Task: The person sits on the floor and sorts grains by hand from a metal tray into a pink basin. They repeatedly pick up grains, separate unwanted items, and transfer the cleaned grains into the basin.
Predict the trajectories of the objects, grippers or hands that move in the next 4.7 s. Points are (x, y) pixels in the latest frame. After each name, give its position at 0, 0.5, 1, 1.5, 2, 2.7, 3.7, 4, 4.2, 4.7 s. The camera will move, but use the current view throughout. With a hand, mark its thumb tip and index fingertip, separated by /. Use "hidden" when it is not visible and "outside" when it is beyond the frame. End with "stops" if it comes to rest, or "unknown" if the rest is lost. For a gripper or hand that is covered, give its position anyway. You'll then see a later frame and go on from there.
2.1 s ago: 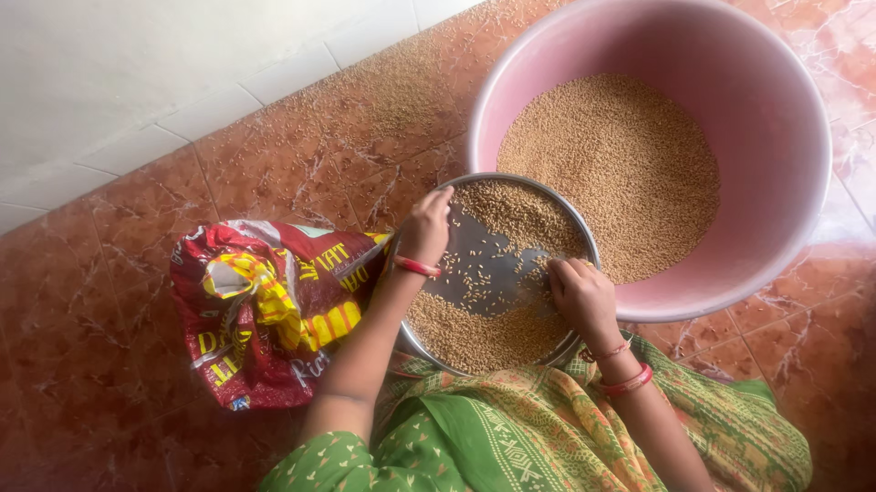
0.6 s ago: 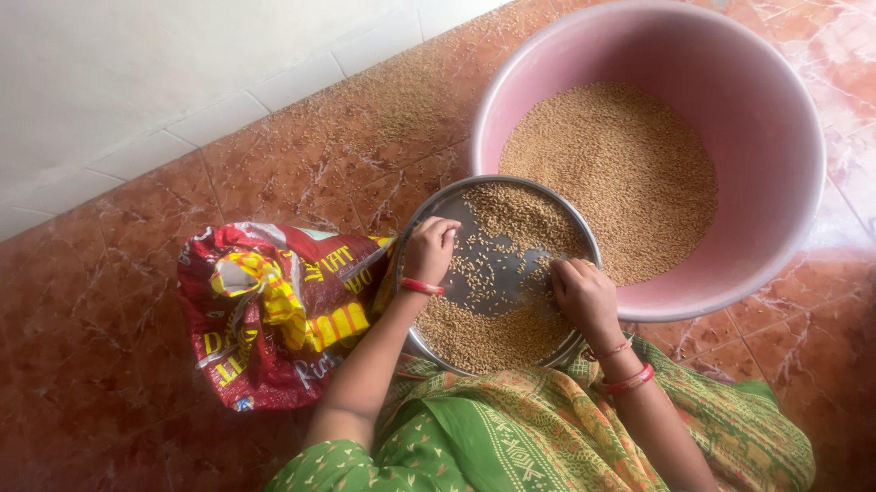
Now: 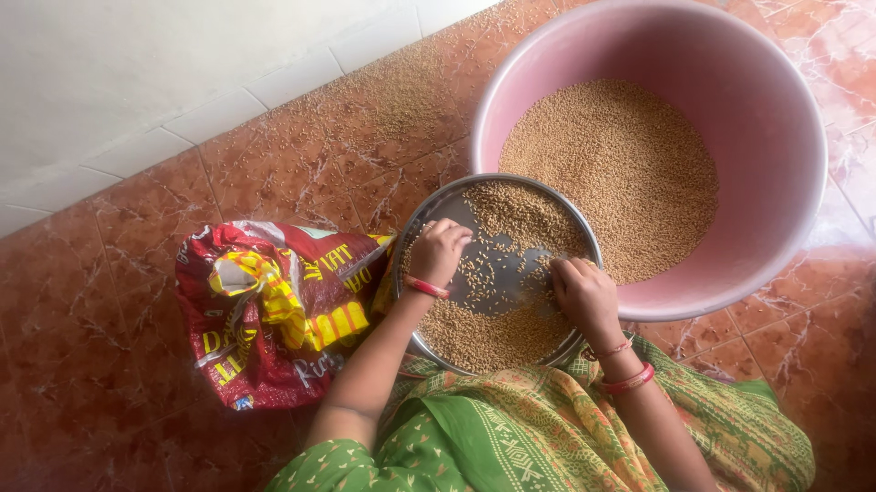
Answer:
left hand: (471, 239)/(469, 234) (466, 234)/(463, 235) (488, 247)/(483, 243) (459, 233)/(460, 229) (482, 254)/(477, 254) (505, 247)/(504, 247) (516, 246)/(511, 248) (514, 248)/(511, 249) (516, 259)/(514, 257) (438, 214)/(435, 199)

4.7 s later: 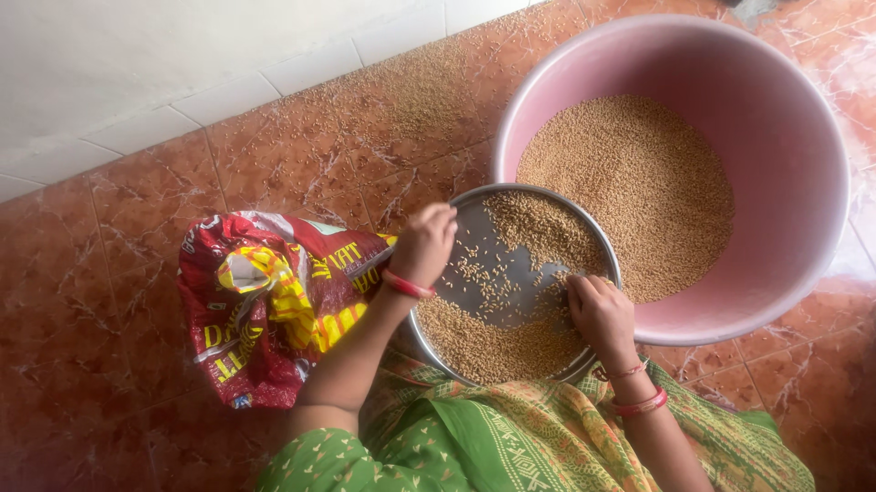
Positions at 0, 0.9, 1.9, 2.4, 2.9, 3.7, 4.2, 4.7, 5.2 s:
left hand: (455, 222)/(453, 206) (422, 232)/(429, 220) (393, 202)/(358, 185) (541, 294)/(538, 290) (574, 296)/(569, 295) (467, 251)/(465, 236) (496, 259)/(488, 238) (513, 311)/(507, 311) (520, 332)/(518, 331)
right hand: (570, 283)/(571, 281) (571, 285)/(572, 280) (578, 285)/(578, 279) (621, 282)/(643, 261) (635, 284)/(663, 260) (551, 301)/(530, 270) (594, 299)/(589, 283) (592, 299)/(587, 287) (588, 301)/(585, 288)

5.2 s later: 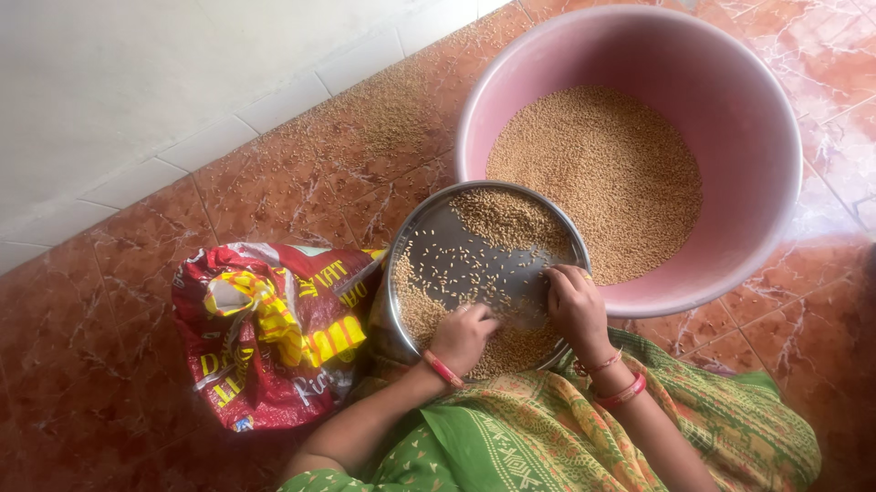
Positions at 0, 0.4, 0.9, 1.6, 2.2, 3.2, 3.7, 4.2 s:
left hand: (497, 321)/(496, 321) (442, 257)/(440, 255) (444, 249)/(440, 251) (412, 209)/(392, 183) (530, 264)/(531, 262) (500, 261)/(494, 244) (451, 256)/(451, 251) (452, 249)/(443, 248)
right hand: (554, 282)/(549, 270) (553, 282)/(547, 272) (551, 284)/(547, 274) (546, 281)/(543, 273) (554, 276)/(550, 266) (557, 280)/(550, 269) (552, 284)/(547, 270) (535, 276)/(532, 270)

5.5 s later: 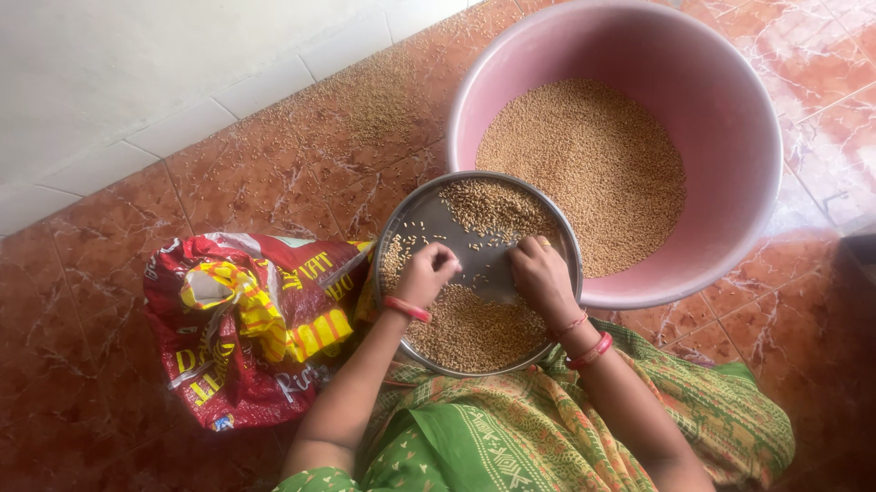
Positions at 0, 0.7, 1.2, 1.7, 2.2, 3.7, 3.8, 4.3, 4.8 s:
left hand: (454, 262)/(454, 264) (506, 253)/(500, 250) (487, 246)/(490, 246) (511, 252)/(514, 250) (490, 269)/(484, 269) (502, 243)/(500, 239) (503, 254)/(499, 252) (479, 248)/(478, 245) (448, 244)/(446, 243)
right hand: (518, 259)/(515, 258) (531, 254)/(529, 253) (552, 244)/(548, 246) (598, 252)/(605, 251) (607, 255)/(602, 247) (545, 271)/(549, 274) (546, 275)/(547, 275) (544, 281)/(546, 279) (538, 286)/(542, 286)

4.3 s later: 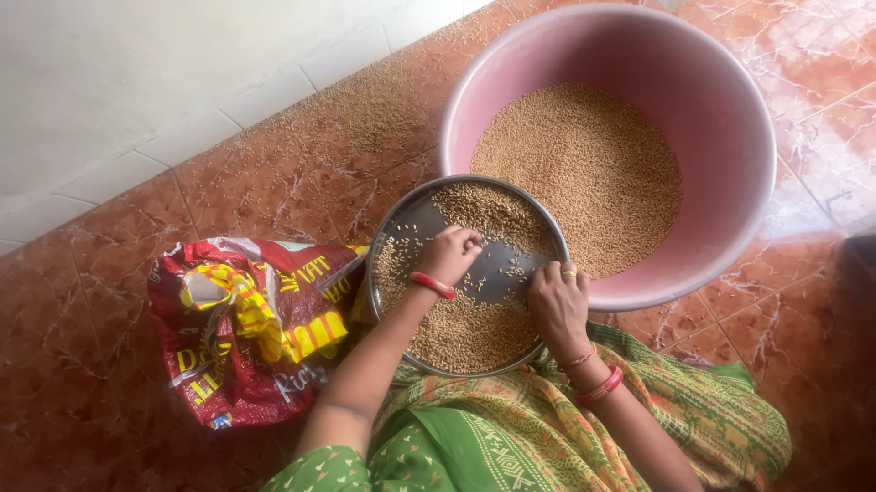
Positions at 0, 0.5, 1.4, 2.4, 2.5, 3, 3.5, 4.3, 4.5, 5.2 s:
left hand: (479, 249)/(477, 245) (447, 244)/(445, 243) (456, 331)/(459, 335) (422, 251)/(416, 250) (424, 251)/(420, 254) (440, 223)/(441, 214) (447, 201)/(445, 206) (416, 202)/(419, 190) (463, 231)/(468, 219) (425, 257)/(416, 241)
right hand: (542, 281)/(544, 279) (536, 286)/(539, 286) (473, 306)/(473, 303) (523, 271)/(528, 268) (523, 270)/(528, 267) (525, 267)/(529, 267) (526, 269)/(531, 268) (538, 272)/(543, 268) stops

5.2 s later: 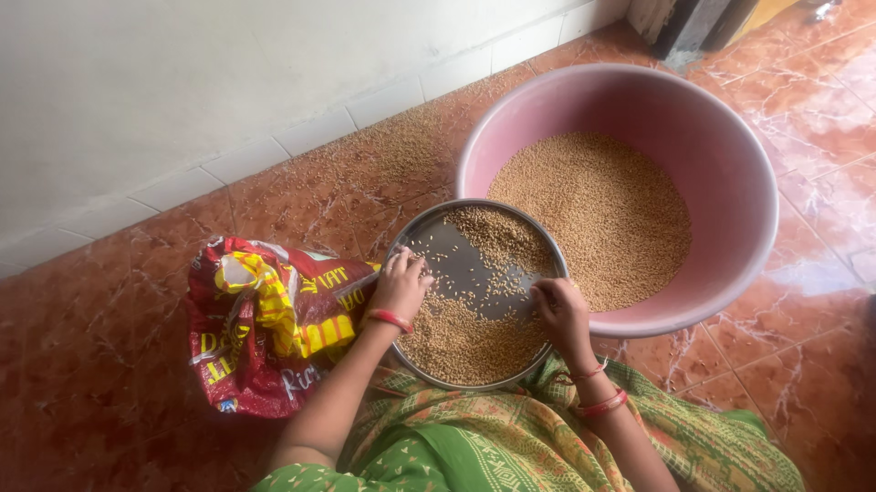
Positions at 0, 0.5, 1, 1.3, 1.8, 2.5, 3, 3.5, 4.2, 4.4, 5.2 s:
left hand: (430, 273)/(423, 258) (436, 297)/(438, 292) (479, 272)/(477, 276) (471, 280)/(471, 281) (456, 281)/(456, 278) (367, 203)/(366, 195) (469, 247)/(467, 245) (459, 228)/(459, 234) (485, 264)/(489, 265) (431, 242)/(436, 242) (416, 245)/(418, 240)
right hand: (532, 289)/(535, 287) (502, 266)/(503, 263) (499, 260)/(497, 258) (500, 259)/(501, 261) (493, 283)/(501, 285) (585, 332)/(589, 327) (534, 316)/(540, 315) (515, 293)/(520, 289) (532, 281)/(535, 281) stops

